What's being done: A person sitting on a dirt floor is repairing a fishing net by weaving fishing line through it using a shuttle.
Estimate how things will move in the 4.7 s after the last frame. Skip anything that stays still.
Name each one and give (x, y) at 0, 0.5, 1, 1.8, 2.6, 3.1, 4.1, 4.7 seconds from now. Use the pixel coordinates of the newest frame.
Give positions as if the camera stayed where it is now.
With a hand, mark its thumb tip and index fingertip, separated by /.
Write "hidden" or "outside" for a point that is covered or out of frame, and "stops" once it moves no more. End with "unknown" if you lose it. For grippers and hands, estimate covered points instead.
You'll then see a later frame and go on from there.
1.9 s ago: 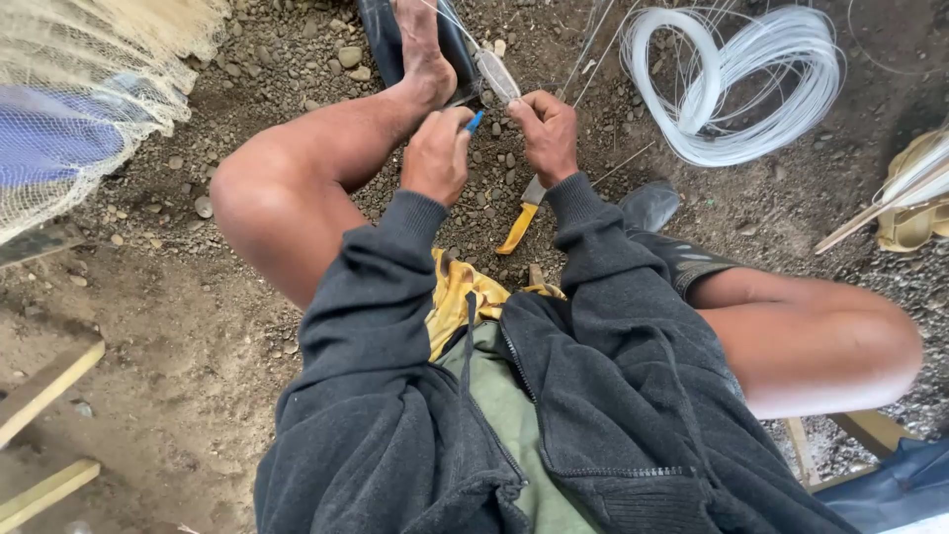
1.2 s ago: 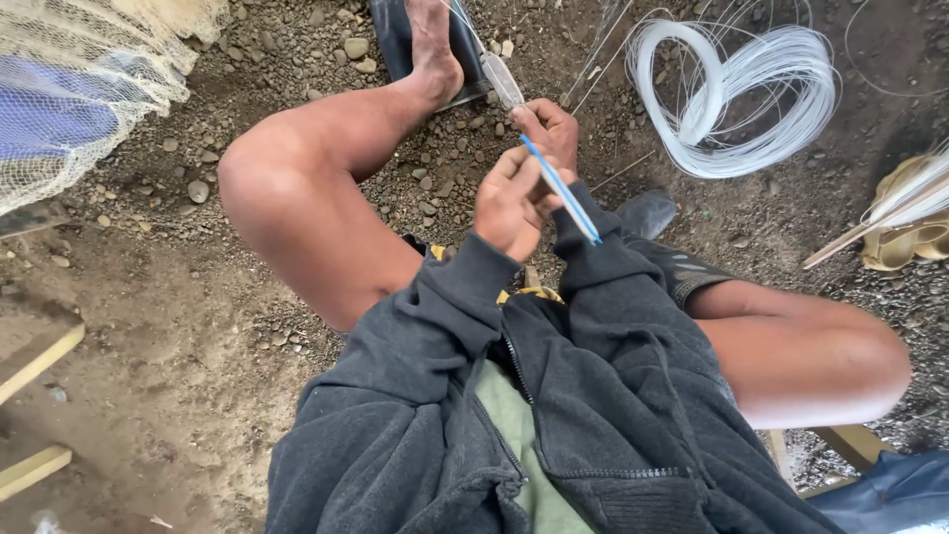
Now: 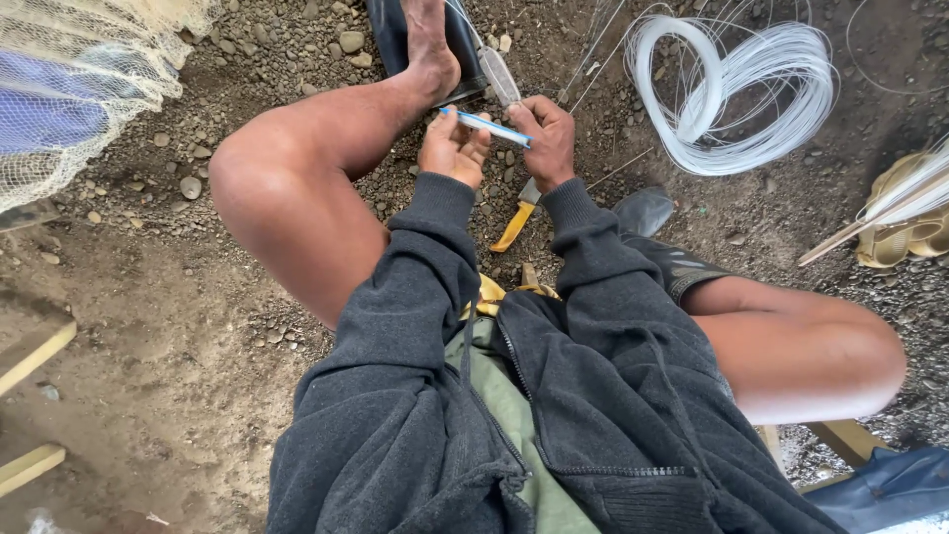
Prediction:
blue netting shuttle: (485, 126) (421, 100) (466, 167) (522, 239) (468, 195) (503, 162) (529, 145) (511, 168)
pale oblong net float on line: (498, 77) (502, 75) (501, 79) (498, 83) (526, 73) (516, 80) (521, 74) (508, 85)
left hand: (448, 111)/(455, 109) (390, 97)/(393, 86) (484, 166)/(488, 148) (526, 226)/(533, 217) (486, 185)/(499, 173) (507, 114)/(522, 115) (535, 101)/(555, 102) (529, 124)/(536, 127)
right hand: (514, 109)/(510, 116) (514, 106)/(511, 116) (511, 108)/(514, 123) (510, 113)/(508, 122) (544, 104)/(535, 111) (550, 119)/(548, 128) (548, 127)/(548, 141) (535, 141)/(540, 155)

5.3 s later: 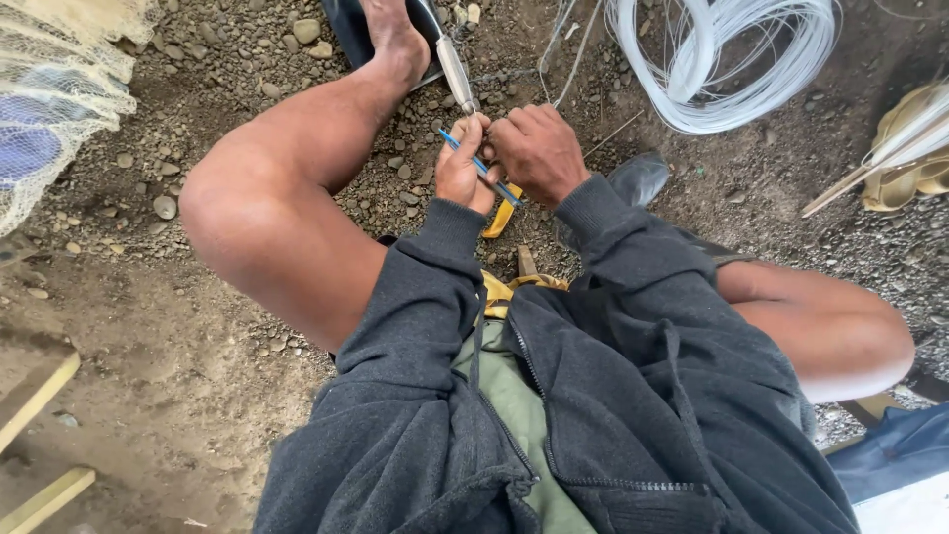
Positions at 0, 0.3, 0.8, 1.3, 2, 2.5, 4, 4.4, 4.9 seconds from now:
blue netting shuttle: (479, 166) (478, 167) (510, 141) (518, 148) (522, 156) (533, 159) (246, 270) (267, 262) (364, 202)
pale oblong net float on line: (454, 73) (448, 72) (480, 65) (481, 51) (477, 50) (465, 50) (458, 39) (465, 40) (465, 48)
left hand: (471, 116)/(483, 121) (470, 117)/(481, 122) (527, 128)/(528, 128) (525, 144)/(527, 131) (524, 145)/(532, 134) (532, 145)/(540, 126) (172, 281)/(234, 256) (186, 249)/(235, 215) (316, 137)/(340, 163)
right hand: (493, 131)/(506, 139) (495, 138)/(490, 118) (497, 109)/(508, 120) (506, 100)/(513, 96) (512, 84)/(496, 91) (498, 85)/(487, 89) (489, 67)/(481, 78) (494, 66)/(489, 70) (499, 72)/(490, 78)

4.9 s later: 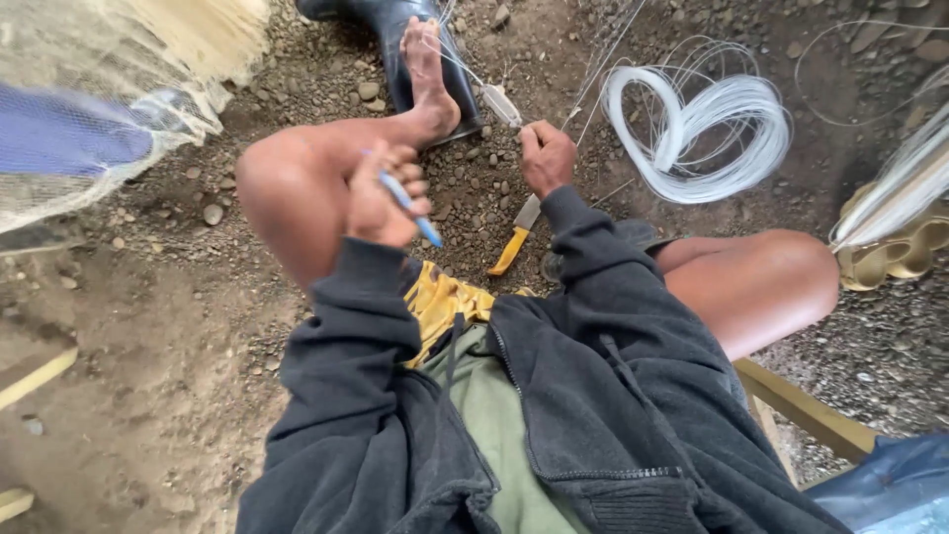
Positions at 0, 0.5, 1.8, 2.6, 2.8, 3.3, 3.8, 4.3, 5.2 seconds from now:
blue netting shuttle: (403, 199) (479, 167) (509, 140) (469, 80) (472, 109) (458, 136) (483, 126) (432, 122) (484, 189)
left hand: (377, 139)/(391, 162) (474, 172)/(489, 162) (533, 202)/(539, 195) (460, 63)/(458, 52) (472, 114)/(480, 100) (483, 132)/(479, 126) (485, 129)/(493, 120) (416, 93)/(421, 85) (487, 191)/(494, 189)
right hand: (526, 127)/(518, 131) (525, 133)/(519, 139) (516, 130)/(511, 128) (516, 130)/(512, 133) (519, 133)/(511, 136) (511, 137)/(506, 137) (518, 135)/(511, 136) (519, 153)/(518, 157) (521, 155)/(521, 156)

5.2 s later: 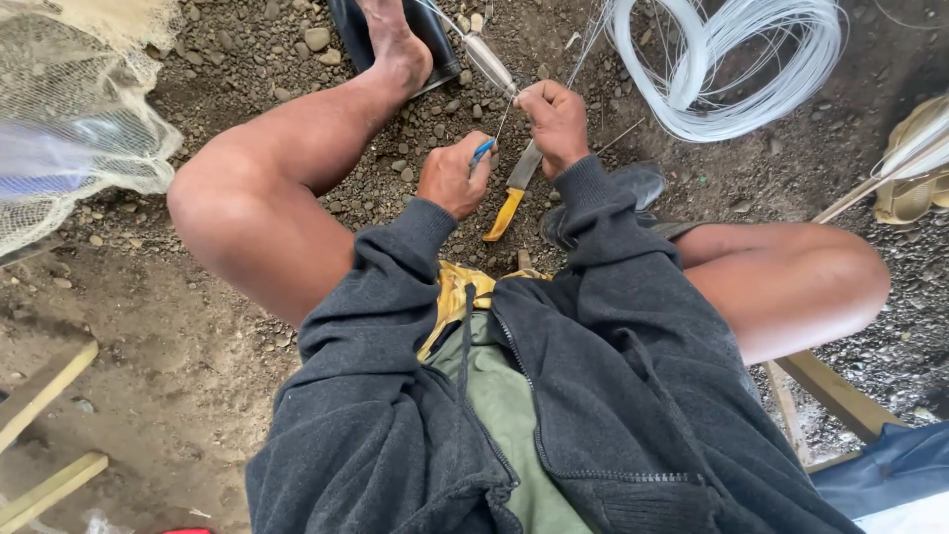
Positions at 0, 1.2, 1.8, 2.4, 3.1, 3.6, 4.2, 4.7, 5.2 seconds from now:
blue netting shuttle: (479, 154) (474, 82) (481, 118) (488, 102) (488, 129) (485, 113) (452, 126) (430, 143) (510, 211)
left hand: (482, 156)/(490, 153) (484, 85)/(485, 87) (510, 91)/(501, 90) (499, 94)/(498, 80) (504, 109)/(509, 106) (503, 105)/(502, 107) (479, 109)/(485, 116) (456, 122)/(467, 122) (520, 193)/(524, 181)

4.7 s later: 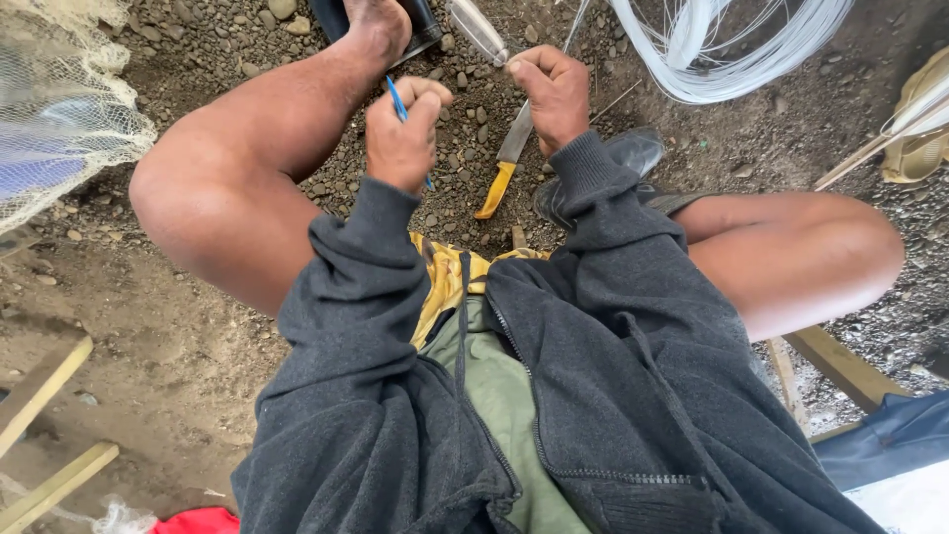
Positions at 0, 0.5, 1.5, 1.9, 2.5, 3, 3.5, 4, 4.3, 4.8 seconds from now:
blue netting shuttle: (408, 126) (498, 196) (565, 179) (572, 173) (468, 76) (493, 64) (491, 50) (412, 49) (429, 73) (427, 66)
pale oblong net float on line: (477, 31) (474, 37) (480, 28) (477, 29) (474, 24) (457, 30) (443, 20) (451, 29) stops
left hand: (435, 100)/(447, 100) (508, 177)/(512, 164) (572, 170)/(566, 151) (594, 164)/(586, 150) (464, 85)/(469, 63) (492, 81)/(466, 55) (495, 56)/(486, 26) (419, 47)/(417, 35) (452, 83)/(460, 63) (450, 72)/(457, 60)
right hand: (510, 67)/(512, 72) (512, 70)/(503, 76) (516, 71)/(514, 68) (510, 72)/(509, 70) (512, 63)/(511, 60) (494, 73)/(491, 72) (487, 67)/(484, 70) stops

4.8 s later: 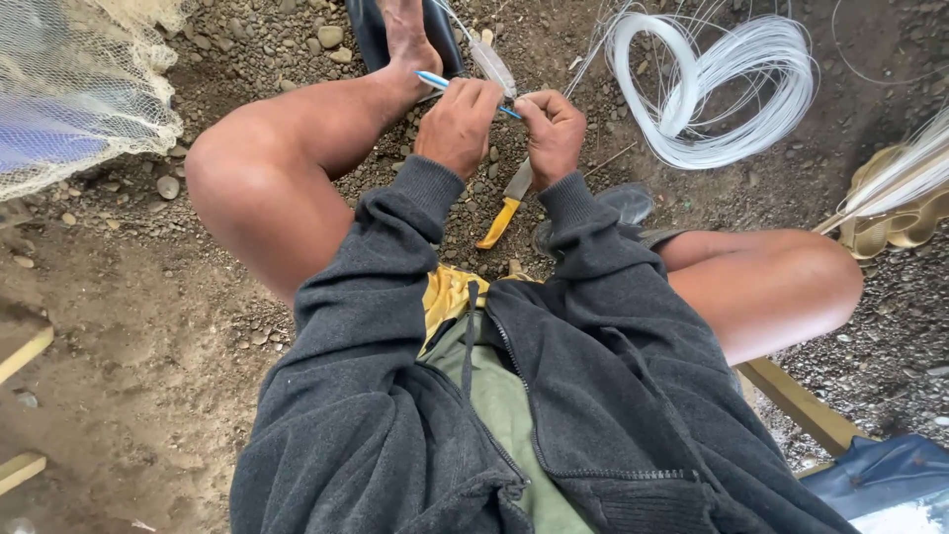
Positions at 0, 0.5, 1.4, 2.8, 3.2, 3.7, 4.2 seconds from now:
blue netting shuttle: (467, 95) (490, 121) (436, 150) (606, 222) (482, 129) (503, 129) (522, 123)
left hand: (485, 104)/(494, 94) (506, 147)/(513, 142) (465, 157)/(479, 158) (592, 245)/(621, 211) (465, 118)/(468, 113) (496, 138)/(504, 124) (523, 126)/(531, 111)
right hand: (516, 104)/(520, 103) (520, 107)/(523, 105) (528, 107)/(532, 104) (549, 98)/(526, 101) (557, 90)/(526, 97) (570, 85)/(536, 93) (574, 83)/(536, 89)

